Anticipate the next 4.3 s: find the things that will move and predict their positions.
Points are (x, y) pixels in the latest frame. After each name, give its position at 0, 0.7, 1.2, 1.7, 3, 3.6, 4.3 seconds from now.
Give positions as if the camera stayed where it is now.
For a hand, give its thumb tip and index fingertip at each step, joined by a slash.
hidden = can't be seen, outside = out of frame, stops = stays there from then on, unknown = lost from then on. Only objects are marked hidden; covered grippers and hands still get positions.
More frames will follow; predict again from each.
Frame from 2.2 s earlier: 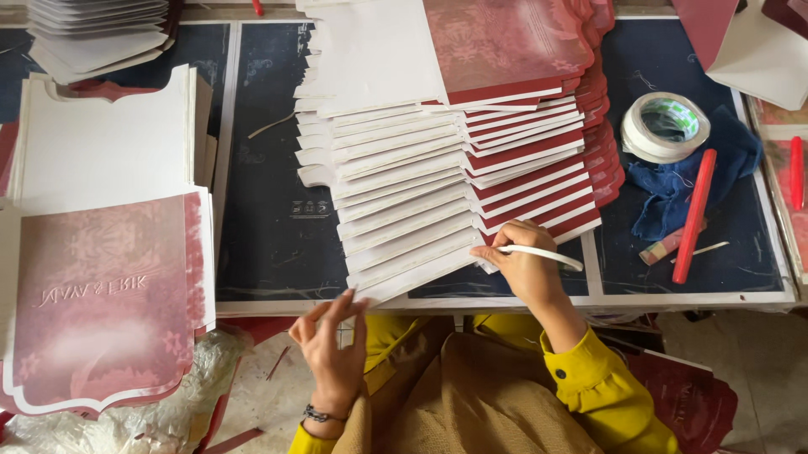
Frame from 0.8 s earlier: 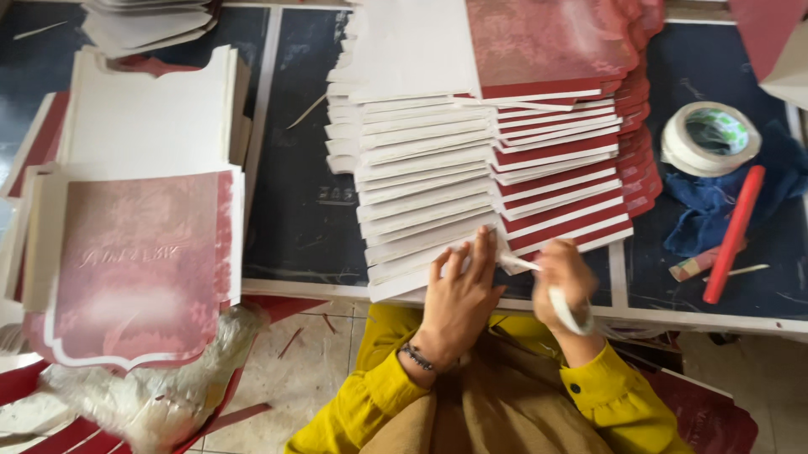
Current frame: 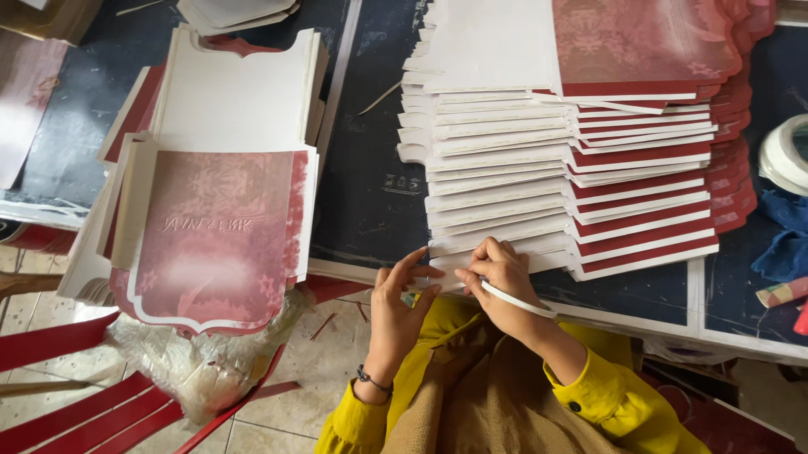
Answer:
thin white tape roll: (518, 301) (645, 277) (649, 311) (658, 295) (544, 302) (647, 279) (636, 289)
left hand: (436, 288)/(424, 247) (482, 291)/(485, 268) (549, 317)/(567, 282) (578, 291)/(572, 238) (447, 285)/(431, 253) (503, 294)/(506, 267) (545, 306)/(556, 271)
right hand: (457, 272)/(475, 288) (563, 252)/(601, 257) (608, 259)/(606, 258) (607, 237)/(606, 226) (484, 276)/(506, 281) (561, 255)/(594, 258) (596, 249)/(589, 246)

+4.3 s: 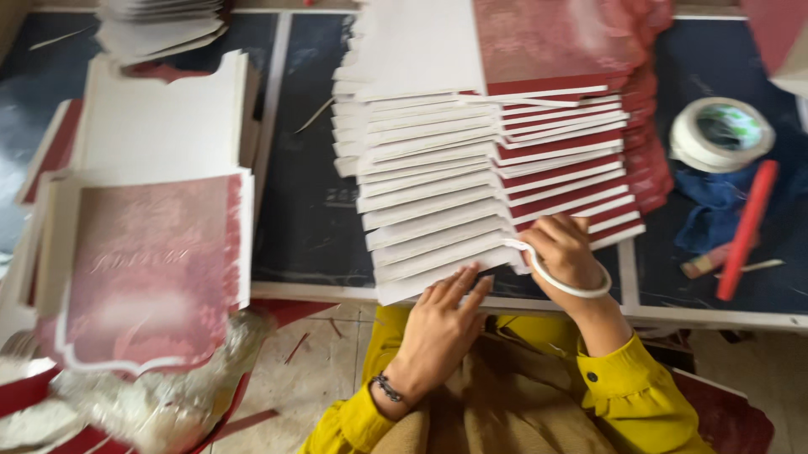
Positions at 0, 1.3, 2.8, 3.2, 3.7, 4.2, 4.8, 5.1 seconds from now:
thin white tape roll: (568, 279) (470, 304) (572, 288) (586, 291) (578, 293) (469, 307) (582, 265) (567, 288)
left hand: (485, 306)/(491, 271) (383, 300)/(363, 261) (494, 319)/(500, 280) (515, 291)/(500, 240) (465, 281)/(470, 245) (384, 300)/(367, 263) (388, 297)/(368, 271) (468, 302)/(463, 271)
right hand: (529, 244)/(522, 243) (404, 283)/(424, 301) (526, 239)/(528, 242) (537, 236)/(539, 232) (507, 261)/(511, 277) (403, 283)/(424, 303) (510, 250)/(531, 253) (499, 254)/(534, 258)

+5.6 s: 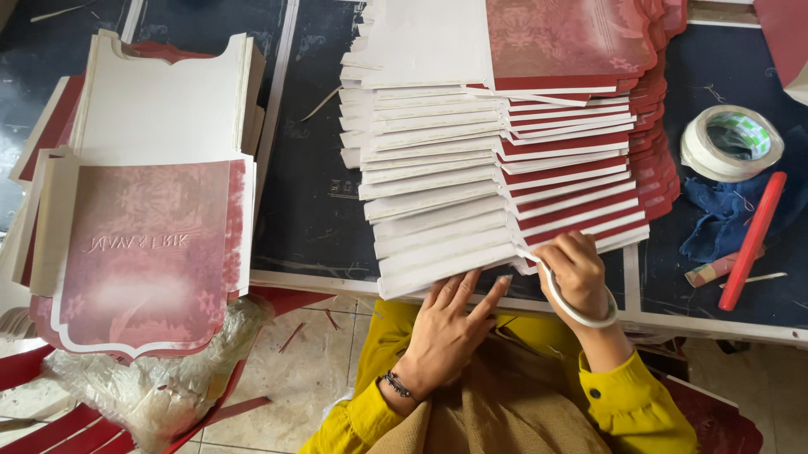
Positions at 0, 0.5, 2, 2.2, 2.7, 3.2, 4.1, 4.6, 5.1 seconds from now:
thin white tape roll: (579, 299) (590, 291) (589, 258) (583, 268) (592, 294) (586, 282) (495, 302) (479, 305) (582, 272)
left hand: (495, 315)/(504, 276) (522, 292)/(510, 239) (391, 291)/(372, 264) (401, 290)/(384, 270) (500, 306)/(513, 276) (507, 292)/(506, 252) (378, 288)/(380, 257) (389, 294)/(373, 256) (403, 295)/(391, 274)
right hand: (535, 247)/(537, 248) (540, 235)/(546, 230) (517, 248)/(536, 256) (510, 251)/(539, 252) (537, 264)/(546, 259) (530, 245)/(528, 238) (430, 282)/(439, 304) (426, 278)/(448, 285) (509, 251)/(538, 257)

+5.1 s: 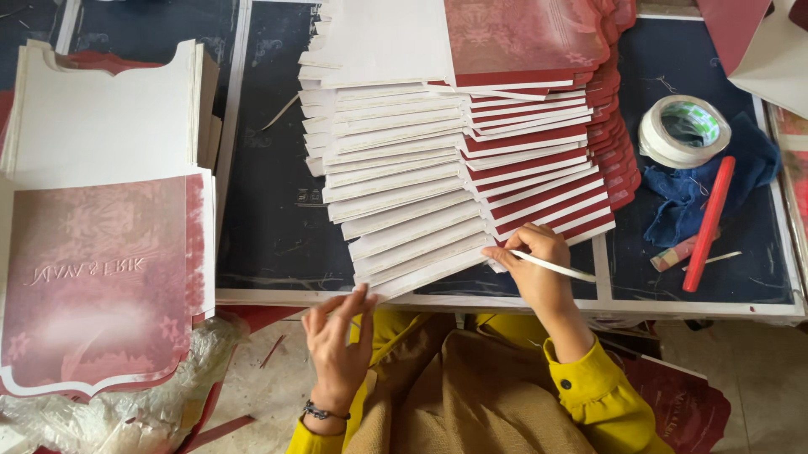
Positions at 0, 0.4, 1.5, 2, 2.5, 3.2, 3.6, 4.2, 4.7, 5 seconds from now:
thin white tape roll: (554, 267) (555, 278) (568, 314) (459, 306) (531, 270) (563, 288) (550, 280) (563, 315) (468, 306) (450, 309)
left hand: (379, 305)/(365, 285) (484, 307)/(491, 269) (490, 295)/(478, 243) (350, 306)/(330, 268) (369, 307)/(341, 268) (484, 310)/(494, 278) (476, 312)/(479, 275) (494, 288)/(481, 241) (348, 304)/(342, 271) (362, 308)/(343, 271)
right hand: (483, 251)/(511, 256) (489, 260)/(512, 255) (539, 256)/(528, 271) (392, 285)/(412, 308) (464, 265)/(480, 269) (498, 266)/(518, 260) (505, 241)/(506, 241) (538, 255)/(529, 269) (401, 292)/(416, 314) (384, 287)/(408, 305)

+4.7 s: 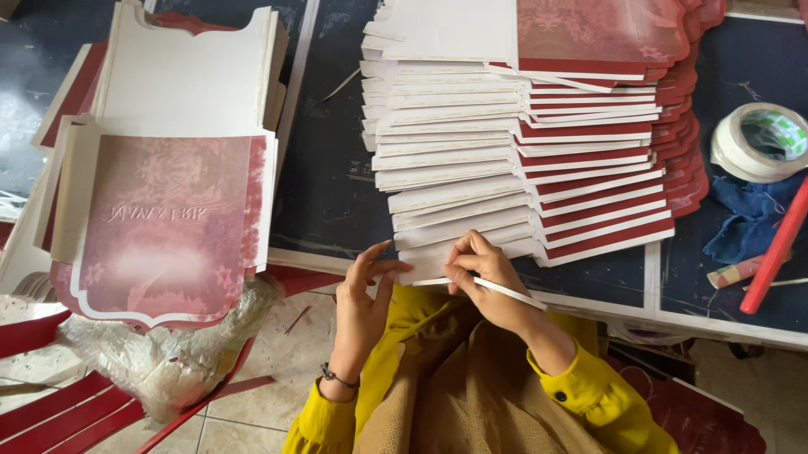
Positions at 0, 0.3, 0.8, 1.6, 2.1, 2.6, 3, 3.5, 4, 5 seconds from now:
thin white tape roll: (510, 293) (490, 294) (603, 262) (603, 291) (602, 287) (594, 283) (597, 287) (505, 289) (487, 299) (601, 276)
left hand: (391, 275)/(390, 242) (404, 281)/(390, 242) (404, 278)/(390, 247) (510, 305)/(521, 267) (537, 287)/(527, 234) (506, 297)/(503, 243) (410, 303)/(389, 258) (397, 276)/(394, 243) (409, 278)/(391, 239) (528, 291)/(536, 253)
right hand: (443, 271)/(455, 294) (427, 264)/(448, 285) (530, 244)/(551, 250) (566, 244)/(560, 243) (556, 230)/(560, 234) (549, 234)/(561, 244) (560, 234)/(561, 244) (440, 268)/(451, 287) (437, 266)/(455, 278) (538, 247)/(558, 249)

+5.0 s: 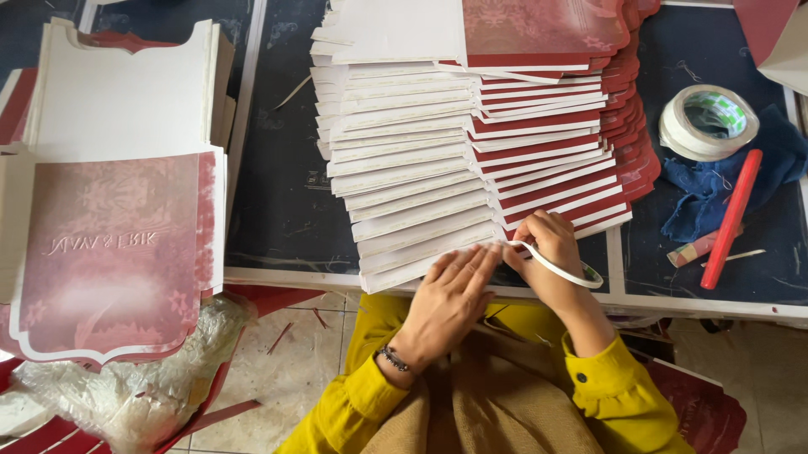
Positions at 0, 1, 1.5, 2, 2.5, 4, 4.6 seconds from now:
thin white tape roll: (563, 269) (566, 279) (558, 277) (458, 289) (576, 239) (564, 279) (562, 281)
left hand: (492, 290)/(495, 252) (514, 279)/(494, 225) (436, 267)/(439, 236) (368, 288)/(351, 253) (372, 288)/(354, 261) (386, 302)/(363, 262) (512, 281)/(492, 230)
right hand: (500, 245)/(520, 245) (528, 225)/(533, 234) (485, 252)/(488, 274) (393, 269)/(415, 292) (504, 235)/(522, 243) (521, 228)/(514, 220) (522, 228)/(529, 240)

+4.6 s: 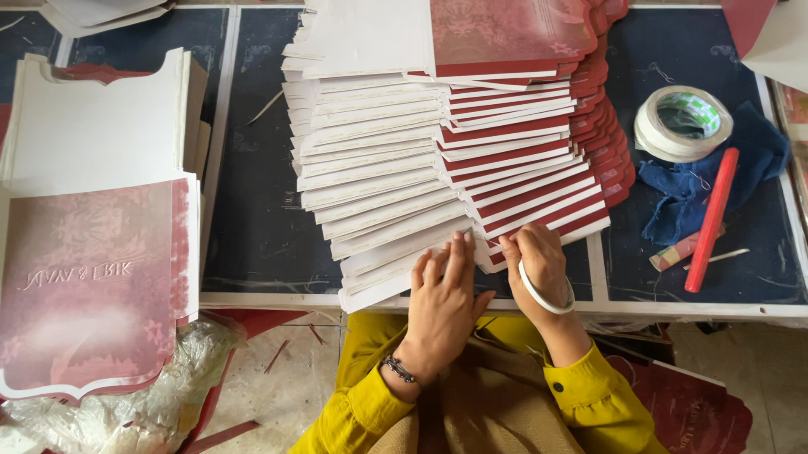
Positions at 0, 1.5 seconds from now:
thin white tape roll: (544, 290) (536, 258)
left hand: (495, 292)/(471, 241) (349, 305)/(331, 278)
right hand: (501, 239)/(510, 249) (464, 259)/(482, 263)

